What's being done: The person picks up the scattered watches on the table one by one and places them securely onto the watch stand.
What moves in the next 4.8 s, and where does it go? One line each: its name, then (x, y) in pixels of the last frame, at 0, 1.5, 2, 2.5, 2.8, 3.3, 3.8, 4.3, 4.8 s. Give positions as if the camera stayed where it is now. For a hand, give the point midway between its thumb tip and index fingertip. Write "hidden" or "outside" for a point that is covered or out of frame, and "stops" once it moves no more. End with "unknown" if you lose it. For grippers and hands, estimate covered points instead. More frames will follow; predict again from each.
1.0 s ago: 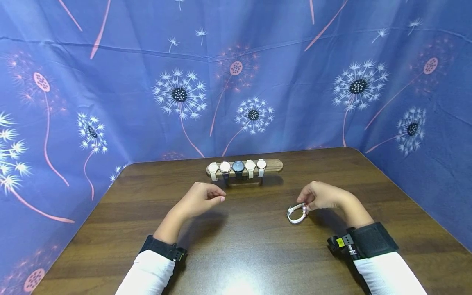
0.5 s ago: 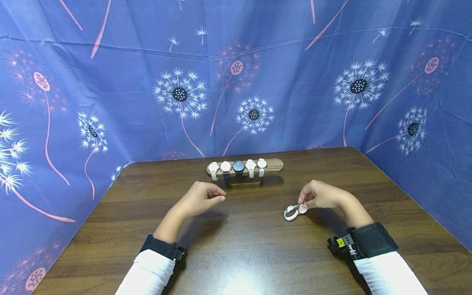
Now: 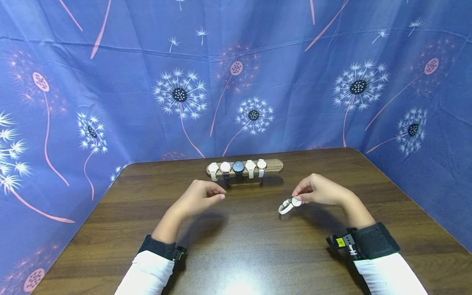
white-strap watch with rose-gold case: (291, 204) (254, 190) (249, 176) (250, 173) (253, 170) (277, 159) (296, 158) (287, 166) (282, 166)
left hand: (229, 198) (256, 199) (253, 187) (254, 185) (254, 183) (226, 171) (205, 168) (210, 171) (211, 172)
right hand: (302, 202) (258, 184) (257, 171) (253, 175) (255, 171) (281, 159) (302, 156) (292, 164) (285, 164)

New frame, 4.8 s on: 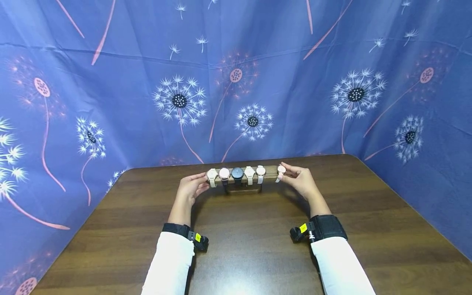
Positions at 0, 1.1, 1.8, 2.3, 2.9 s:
white-strap watch with rose-gold case: (281, 171) (271, 171) stops
right hand: (284, 169) (274, 171) (275, 171) (271, 170) (265, 173)

